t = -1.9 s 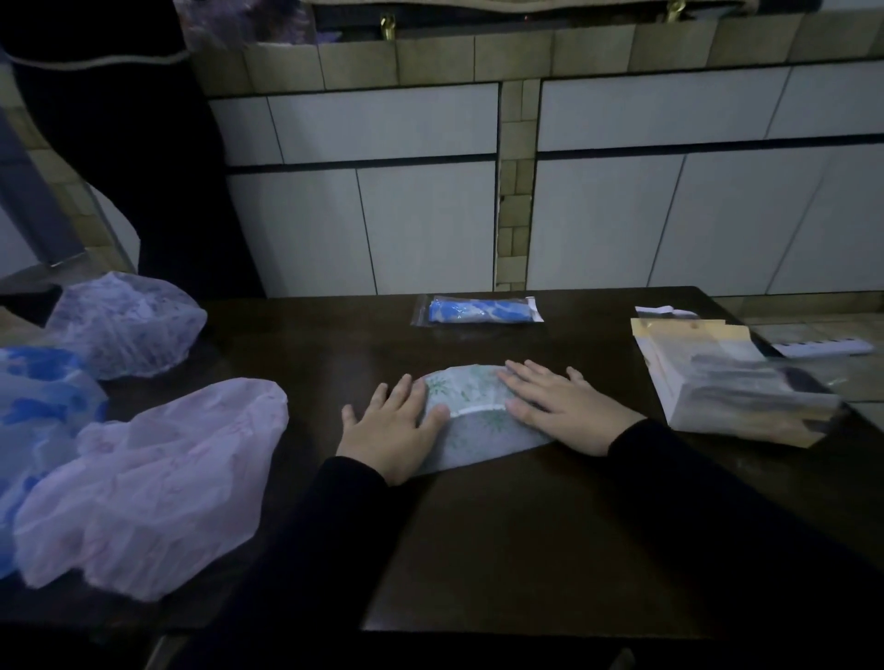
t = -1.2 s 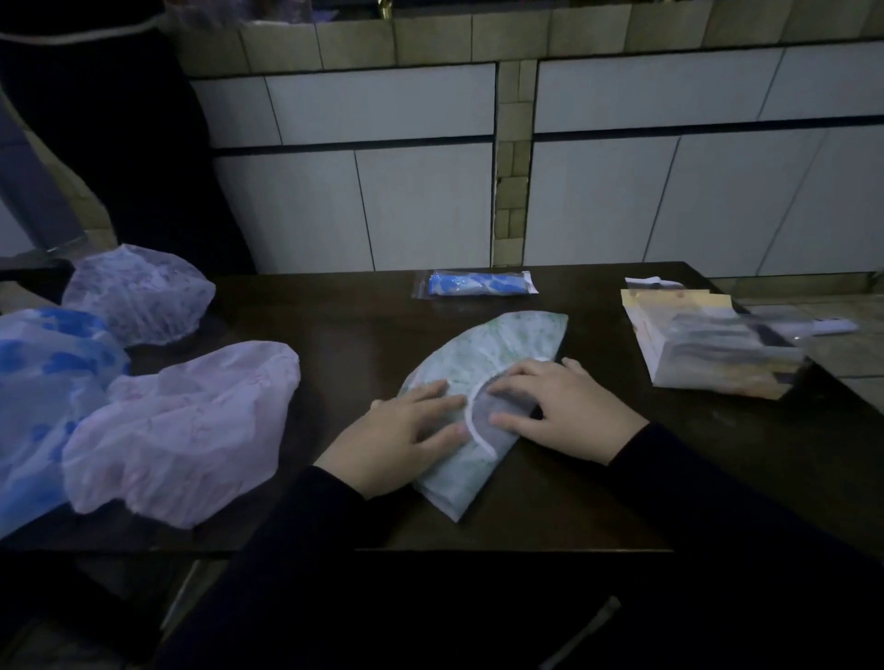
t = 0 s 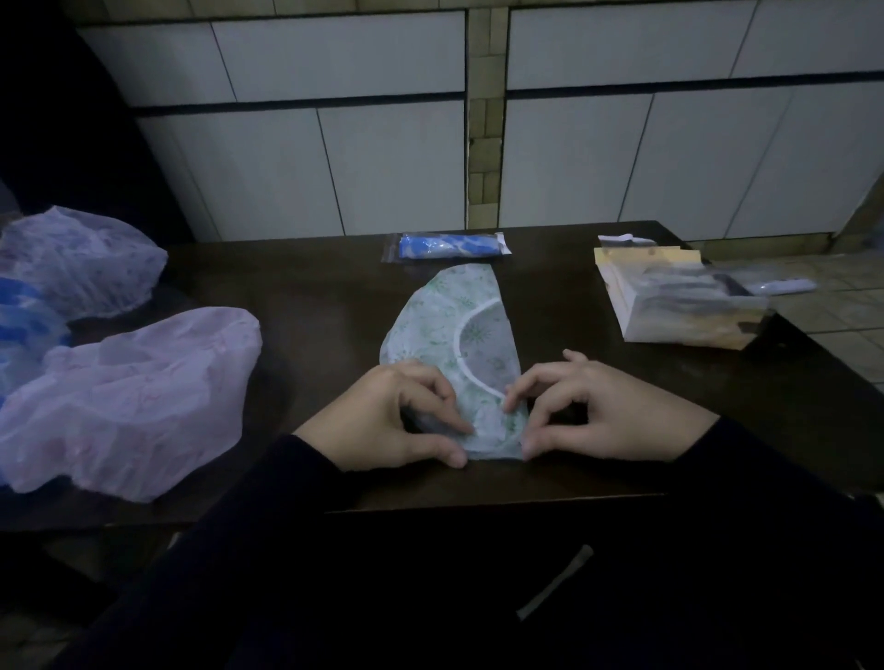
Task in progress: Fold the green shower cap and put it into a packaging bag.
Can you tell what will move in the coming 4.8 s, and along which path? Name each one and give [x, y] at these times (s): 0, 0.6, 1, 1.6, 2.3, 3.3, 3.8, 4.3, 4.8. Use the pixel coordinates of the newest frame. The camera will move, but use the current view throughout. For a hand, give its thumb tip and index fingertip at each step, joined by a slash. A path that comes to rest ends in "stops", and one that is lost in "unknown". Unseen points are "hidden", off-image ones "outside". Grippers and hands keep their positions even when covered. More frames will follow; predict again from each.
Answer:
green floral shower cap: [456, 356] [452, 343] [453, 343] [454, 346] [463, 341] [467, 339] [465, 344] [468, 341] [472, 342]
left hand: [468, 460]/[475, 431] [463, 424]/[459, 418] [464, 404]/[461, 404] [462, 415]/[470, 408] [458, 386]/[453, 398] [448, 413]/[449, 387] [439, 398]/[436, 404] [441, 371]/[429, 382] [442, 386]/[448, 373]
right hand: [524, 451]/[524, 450] [503, 393]/[503, 402] [499, 381]/[513, 394] [500, 394]/[493, 394] [499, 389]/[518, 417] [499, 401]/[494, 386] [502, 398]/[504, 399] [499, 361]/[512, 376] [497, 377]/[490, 363]

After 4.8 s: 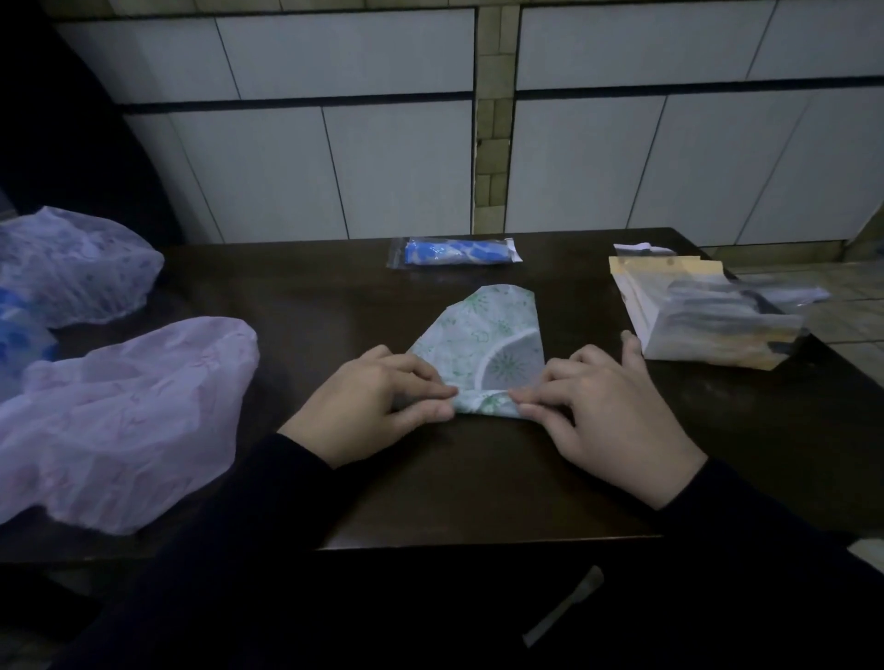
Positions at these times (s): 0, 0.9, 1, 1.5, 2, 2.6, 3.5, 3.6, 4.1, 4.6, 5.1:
green floral shower cap: [483, 359] [492, 379] [492, 378] [500, 376] [487, 373] [479, 362] [482, 358] [484, 359] [492, 370] [486, 368] [483, 363]
left hand: [451, 408]/[456, 391] [461, 414]/[455, 428] [461, 408]/[449, 413] [454, 421]/[470, 408] [456, 432]/[463, 414] [447, 389]/[441, 389] [454, 405]/[457, 381] [455, 407]/[457, 383] [457, 396]/[457, 396] [451, 384]/[456, 376] [476, 400]/[465, 368]
right hand: [510, 399]/[501, 382] [521, 400]/[526, 413] [519, 397]/[530, 416] [526, 422]/[525, 425] [523, 418]/[513, 400] [510, 360]/[509, 362] [502, 392]/[494, 367] [503, 391]/[496, 369] [518, 396]/[511, 378] [511, 366]/[513, 349] [514, 373]/[493, 358]

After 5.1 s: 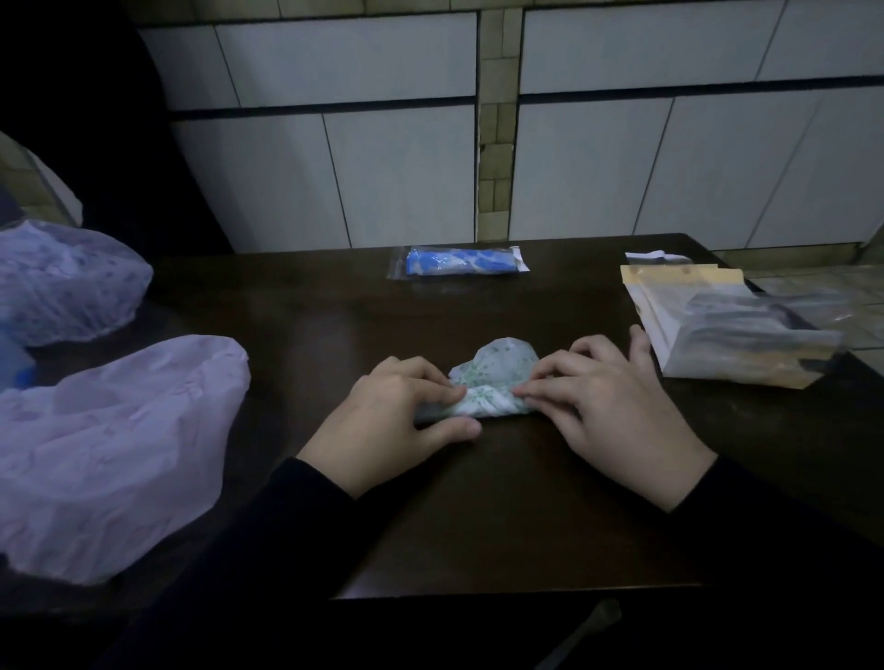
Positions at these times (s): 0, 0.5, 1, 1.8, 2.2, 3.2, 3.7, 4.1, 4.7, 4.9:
green floral shower cap: [490, 384] [493, 385] [494, 409] [498, 398] [495, 401] [490, 397] [495, 396] [505, 383] [541, 317] [532, 315]
left hand: [483, 427]/[471, 388] [471, 416]/[468, 391] [465, 403]/[462, 419] [469, 411]/[482, 389] [478, 425]/[481, 387] [486, 413]/[471, 382] [490, 405]/[482, 367] [491, 393]/[484, 378] [536, 332]/[526, 310] [524, 333]/[514, 313]
right hand: [523, 395]/[501, 378] [514, 403]/[501, 376] [519, 403]/[507, 396] [512, 393]/[509, 386] [511, 408]/[507, 383] [514, 402]/[505, 372] [513, 391]/[499, 365] [516, 389]/[507, 349] [711, 274]/[759, 289] [679, 309]/[729, 298]

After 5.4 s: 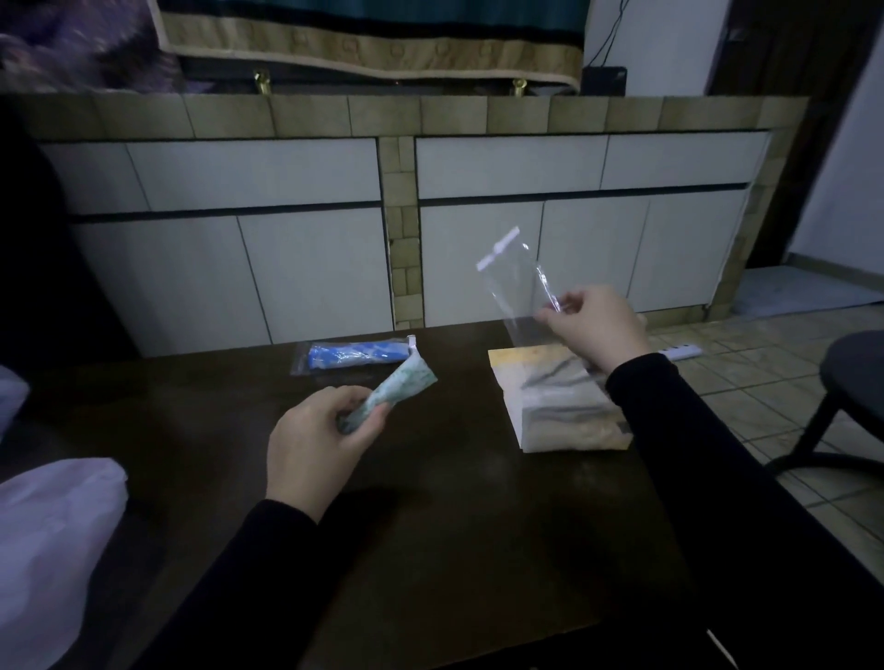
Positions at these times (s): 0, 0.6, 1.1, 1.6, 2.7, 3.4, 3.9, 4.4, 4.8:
green floral shower cap: [392, 391] [313, 380] [322, 380] [342, 428] [342, 452] [326, 420] [321, 471] [349, 451] [346, 438]
clear plastic packaging bag: [519, 287] [395, 394] [397, 413] [450, 412] [400, 434] [391, 431] [397, 437] [400, 432] [400, 429]
left hand: [384, 408]/[376, 393] [292, 399]/[281, 390] [297, 400]/[288, 397] [311, 444]/[303, 431] [310, 460]/[306, 450] [302, 433]/[301, 431] [318, 467]/[306, 474] [351, 440]/[333, 440] [296, 440]/[290, 438]
right hand: [536, 308]/[544, 313] [402, 391]/[407, 391] [394, 433]/[379, 424] [339, 449]/[376, 427] [367, 434]/[359, 428] [371, 427]/[362, 420] [374, 426]/[361, 420] [367, 442]/[357, 422] [369, 431]/[363, 412]

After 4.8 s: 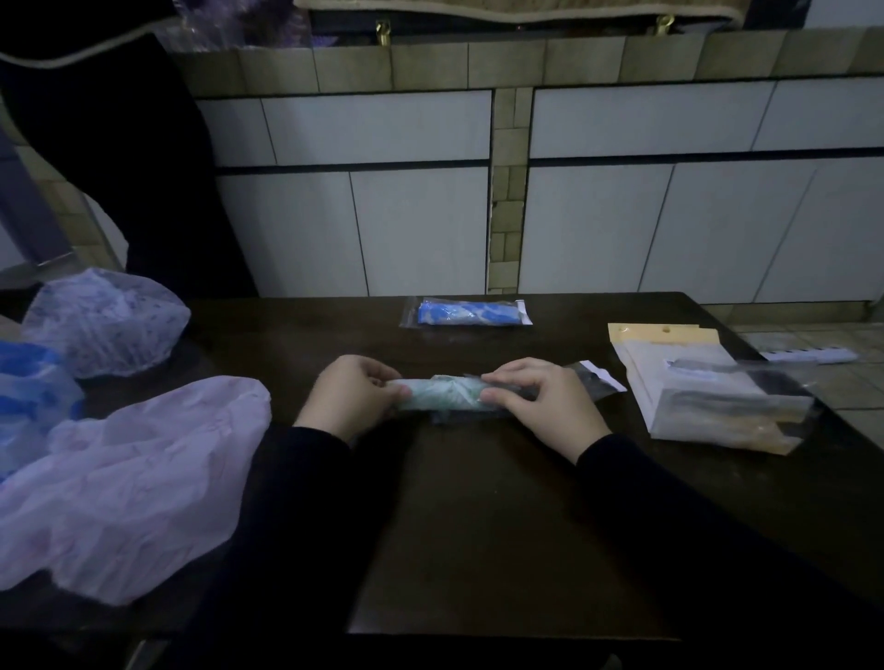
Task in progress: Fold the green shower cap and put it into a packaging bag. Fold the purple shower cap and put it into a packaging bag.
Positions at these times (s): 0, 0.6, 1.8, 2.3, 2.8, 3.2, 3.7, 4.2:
green floral shower cap: [445, 395] [470, 396] [475, 354] [453, 327] [475, 327] stops
clear plastic packaging bag: [504, 394] [505, 394] [486, 355] [464, 329] [476, 331] stops
purple patterned shower cap: [106, 322] [106, 322] [106, 322] [106, 322] [106, 322] [160, 333] [182, 314] [216, 245]
left hand: [412, 388]/[406, 386] [444, 384]/[437, 389] [391, 385]/[360, 368] [392, 386]/[363, 369] [222, 238]/[208, 252] [109, 329]/[99, 297] [112, 274]/[115, 278] [140, 144]/[143, 148]
right hand: [484, 390]/[478, 370] [490, 386]/[482, 362] [478, 347]/[477, 326] [460, 325]/[459, 307] [262, 305]/[263, 296] [148, 333]/[135, 293] [163, 289]/[166, 287] [202, 185]/[214, 200]

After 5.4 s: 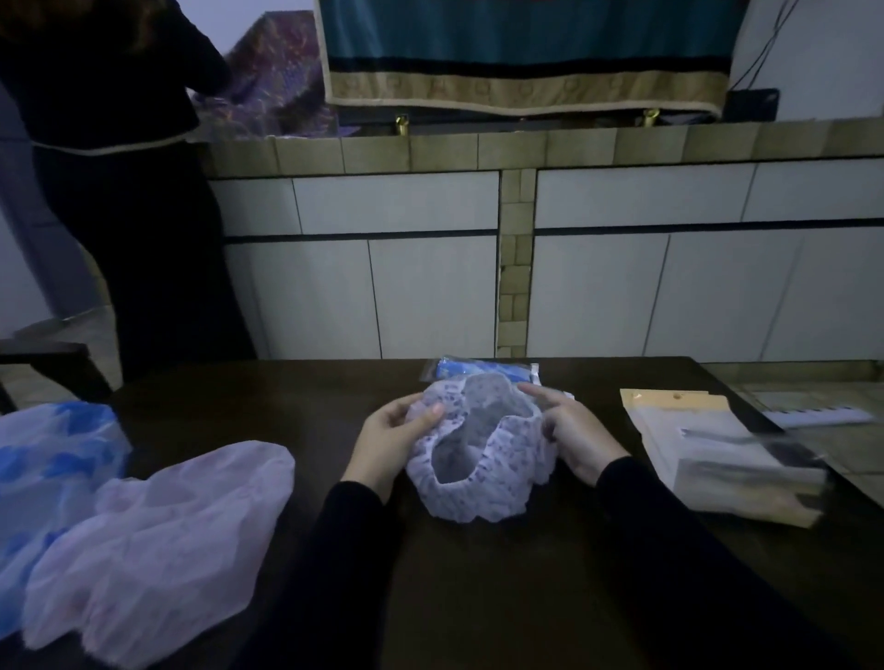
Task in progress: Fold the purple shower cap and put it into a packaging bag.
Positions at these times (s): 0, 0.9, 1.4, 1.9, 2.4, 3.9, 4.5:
purple patterned shower cap: [479, 449] [471, 458] [468, 465] [471, 460] [472, 458] [473, 462] [481, 467]
left hand: [444, 414]/[439, 404] [415, 397]/[410, 408] [413, 382]/[411, 400] [420, 382]/[409, 394] [417, 407]/[393, 401] [441, 499]/[404, 430] [439, 541]/[404, 433]
right hand: [538, 427]/[512, 393] [509, 416]/[499, 402] [502, 401]/[499, 406] [506, 375]/[512, 409] [534, 385]/[531, 400] [506, 518]/[508, 432] [528, 554]/[524, 452]

